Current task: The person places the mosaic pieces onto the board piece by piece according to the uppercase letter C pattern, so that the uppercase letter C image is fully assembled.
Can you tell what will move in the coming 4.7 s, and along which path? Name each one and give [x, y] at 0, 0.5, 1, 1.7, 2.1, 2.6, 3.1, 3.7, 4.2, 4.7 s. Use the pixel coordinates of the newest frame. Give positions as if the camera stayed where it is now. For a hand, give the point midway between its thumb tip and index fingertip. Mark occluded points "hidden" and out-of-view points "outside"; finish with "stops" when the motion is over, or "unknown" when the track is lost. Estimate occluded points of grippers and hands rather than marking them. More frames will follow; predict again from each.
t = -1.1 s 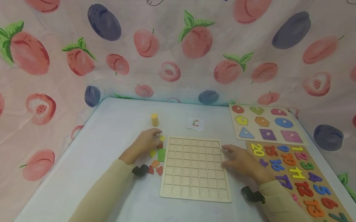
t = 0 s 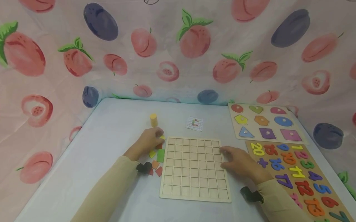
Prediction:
yellow mosaic piece: [162, 138] [162, 138] [162, 137] [164, 138] [170, 141] [174, 144] [174, 144] [179, 145] [182, 146] [184, 146]
left hand: [165, 137] [164, 137] [165, 137] [168, 137] [173, 140] [178, 144] [177, 143] [182, 144] [186, 145] [187, 145]

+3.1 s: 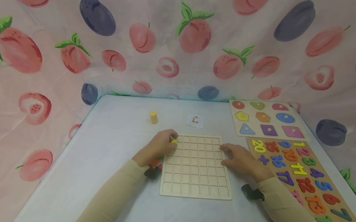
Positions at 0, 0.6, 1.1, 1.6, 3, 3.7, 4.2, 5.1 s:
yellow mosaic piece: [174, 141] [179, 142] [182, 143] [184, 144] [187, 145] stops
left hand: [177, 141] [182, 142] [186, 143] [187, 142] [186, 144] [169, 141] [158, 141] [158, 142]

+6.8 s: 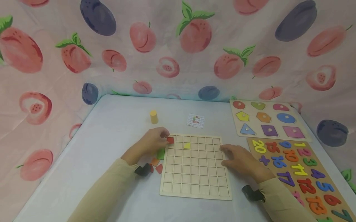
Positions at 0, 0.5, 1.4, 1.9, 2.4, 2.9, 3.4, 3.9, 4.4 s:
red square mosaic piece: [170, 141] [181, 142] [192, 145] stops
left hand: [170, 139] [182, 141] [192, 144] [193, 144] [193, 144] [193, 144] [192, 144] [187, 144] [186, 145]

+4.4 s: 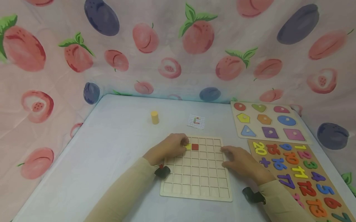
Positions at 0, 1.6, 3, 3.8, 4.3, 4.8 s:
yellow mosaic piece: hidden [153, 150] [153, 146] [153, 145] [153, 145] [156, 143]
left hand: [187, 146] [155, 146] [156, 145] [153, 143] [152, 143] [156, 140]

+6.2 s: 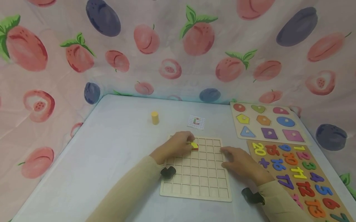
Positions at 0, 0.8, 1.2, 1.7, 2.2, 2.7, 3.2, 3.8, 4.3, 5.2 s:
yellow mosaic piece: [195, 145] [202, 148] stops
left hand: [194, 143] [202, 146] [202, 146] [200, 145] [190, 143] [174, 142] [163, 145] [159, 147] stops

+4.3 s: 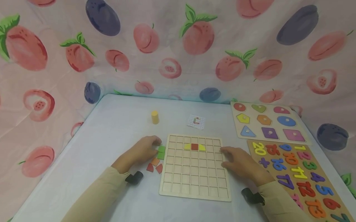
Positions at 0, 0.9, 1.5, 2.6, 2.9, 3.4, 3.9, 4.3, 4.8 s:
green square mosaic piece: [162, 149] [162, 147] [168, 148] [183, 152] [185, 153] stops
left hand: [159, 147] [159, 145] [166, 146] [182, 150] stops

